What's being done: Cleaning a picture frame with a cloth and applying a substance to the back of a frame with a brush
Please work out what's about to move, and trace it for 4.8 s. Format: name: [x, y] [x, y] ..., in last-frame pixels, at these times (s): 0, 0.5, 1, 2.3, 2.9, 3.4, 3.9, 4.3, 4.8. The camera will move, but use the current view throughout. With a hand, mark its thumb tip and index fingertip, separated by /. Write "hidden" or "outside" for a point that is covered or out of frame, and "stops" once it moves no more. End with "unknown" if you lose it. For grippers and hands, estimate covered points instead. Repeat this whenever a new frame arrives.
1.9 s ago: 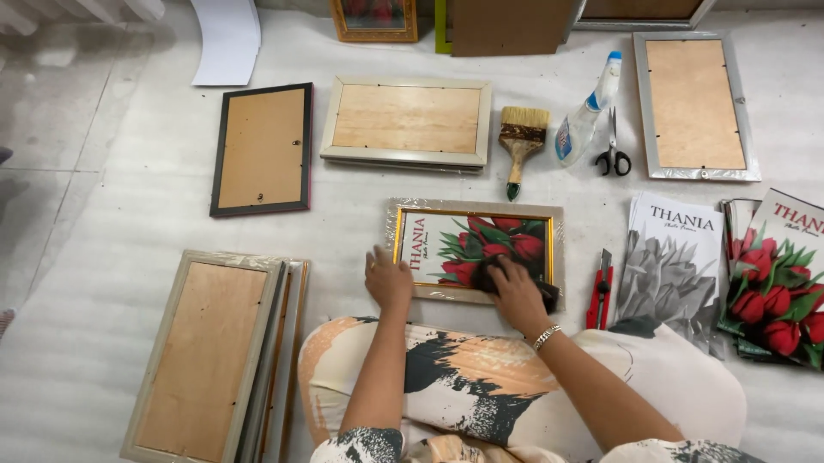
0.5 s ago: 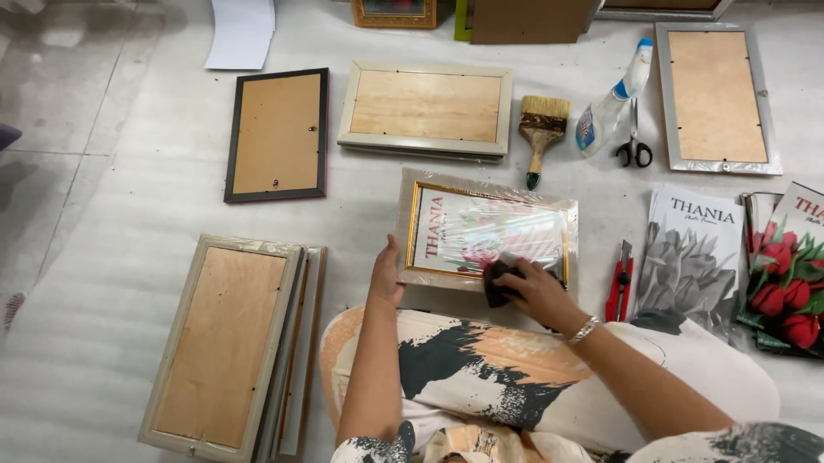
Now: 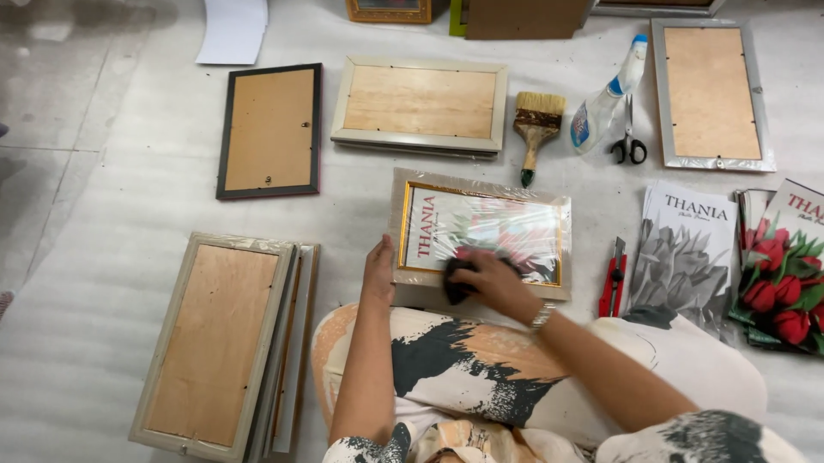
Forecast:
gold-trimmed picture frame with tulip print: [480, 235] [485, 236] [484, 236] [488, 236] [488, 239] [496, 237] stops
dark cleaning cloth: [471, 273] [473, 275] [523, 280] [553, 224] [534, 229] [430, 190] [554, 226] [428, 193] [427, 192]
left hand: [393, 233]/[399, 229] [379, 234]/[393, 225] [394, 231]/[396, 223] [398, 230]/[394, 217] [396, 236]/[396, 221] [402, 231]/[403, 220] [397, 230]/[401, 218] [381, 230]/[407, 218] [367, 238]/[403, 216]
right hand: [468, 292]/[453, 276] [465, 291]/[453, 277] [526, 298]/[507, 284] [555, 199]/[571, 195] [536, 216]/[536, 199] [413, 193]/[418, 172] [564, 207]/[574, 201] [414, 187]/[415, 173] [415, 190]/[414, 175]

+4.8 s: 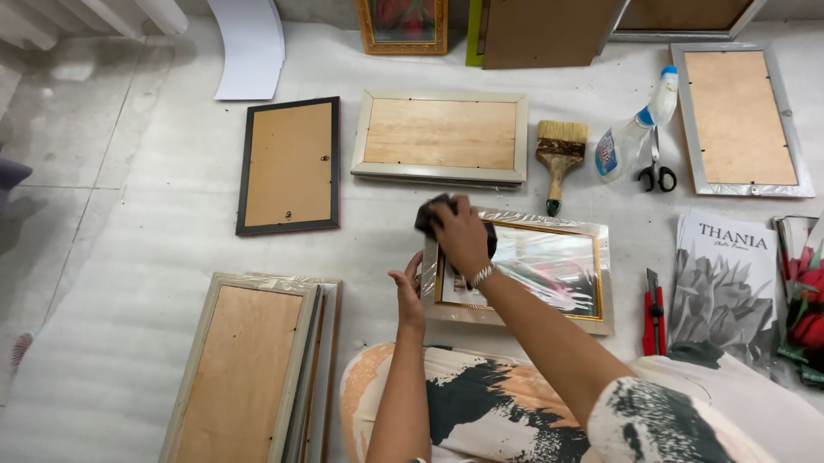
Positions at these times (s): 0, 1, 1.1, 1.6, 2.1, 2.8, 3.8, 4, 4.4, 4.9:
dark cleaning cloth: [448, 225] [452, 305] [453, 295] [445, 274] [581, 324] [476, 261] [447, 222] [511, 232] [598, 264] [609, 295]
left hand: [387, 274]/[422, 249] [379, 277]/[425, 252] [382, 277]/[425, 253] [387, 275]/[423, 250] [415, 263]/[426, 251] [397, 268]/[423, 251] [422, 262]/[425, 253] stops
right hand: [435, 224]/[434, 208] [440, 319]/[429, 298] [442, 305]/[432, 287] [433, 282]/[424, 260] [585, 335]/[563, 319] [470, 267]/[460, 247] [433, 225]/[434, 206] [504, 233]/[504, 214] [600, 246]/[612, 237] [605, 274]/[618, 265]

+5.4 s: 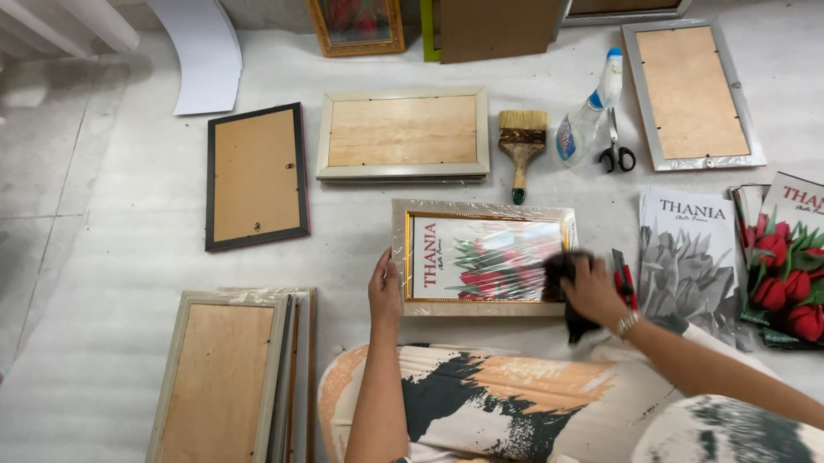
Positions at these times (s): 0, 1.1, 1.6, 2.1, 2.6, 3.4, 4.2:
dark cleaning cloth: [574, 291] [466, 244] [432, 249] [561, 264] [412, 278] [421, 302] [443, 294]
left hand: [391, 261]/[390, 248] [382, 258]/[393, 246] [374, 264]/[392, 250] [363, 265]/[387, 247] [358, 270]/[389, 248] [352, 274]/[392, 249] [351, 272]/[392, 246]
right hand: [562, 282]/[576, 258] [468, 254]/[457, 228] [419, 253]/[422, 233] [556, 257]/[564, 237] [404, 288]/[398, 270] [420, 323]/[404, 307] [444, 310]/[432, 292]

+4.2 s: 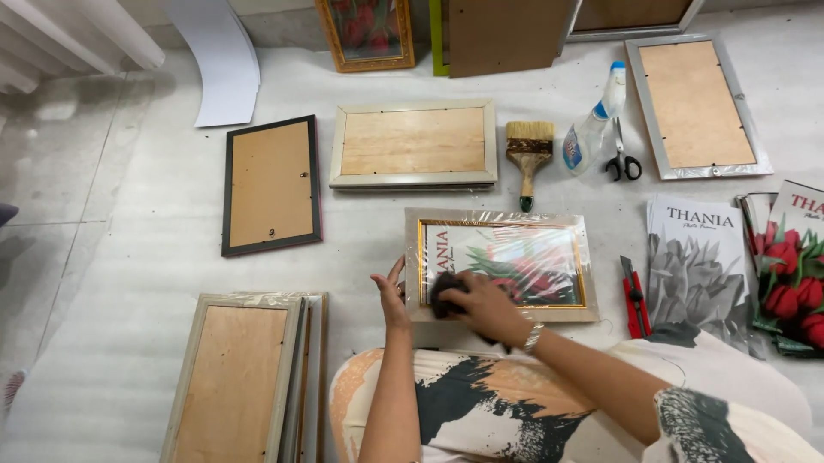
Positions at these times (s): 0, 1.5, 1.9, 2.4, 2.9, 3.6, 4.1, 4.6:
dark cleaning cloth: [453, 297] [518, 250] [483, 236] [517, 235] [596, 310] [492, 233] [537, 252] [482, 300]
left hand: [365, 274]/[404, 250] [372, 272]/[403, 250] [383, 269]/[409, 251] stops
right hand: [454, 313]/[443, 296] [517, 247]/[513, 229] [471, 232]/[475, 213] [512, 228]/[507, 210] [582, 289]/[594, 278] [481, 226]/[496, 203] [538, 254]/[540, 228] [486, 314]/[469, 292]

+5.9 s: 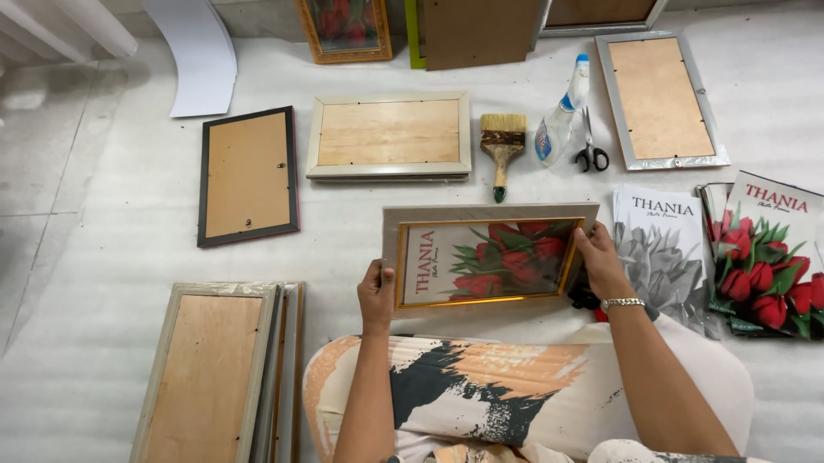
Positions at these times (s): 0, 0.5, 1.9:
gold-trimmed picture frame with tulip print: [487, 258] [465, 247] [391, 123]
left hand: [391, 267]/[399, 265] [358, 256]/[373, 259] [307, 153]/[302, 137]
right hand: [579, 228]/[580, 220] [555, 238]/[560, 215] [468, 126]/[477, 123]

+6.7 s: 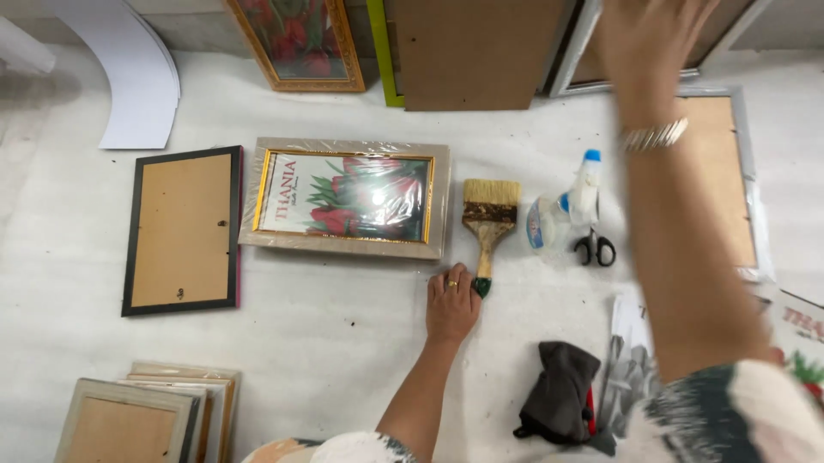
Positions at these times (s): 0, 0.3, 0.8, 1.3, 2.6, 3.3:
dark cleaning cloth: [560, 392] [560, 392] [538, 354] [531, 356] [669, 399] [669, 399]
beige picture frame with plywood back: [126, 431] [126, 431] [126, 431] [126, 431] [233, 398] [477, 295]
left hand: [471, 287]/[469, 278] [465, 317]/[460, 285] [419, 364]/[418, 323] [335, 394]/[332, 372] outside [371, 344]/[352, 333]

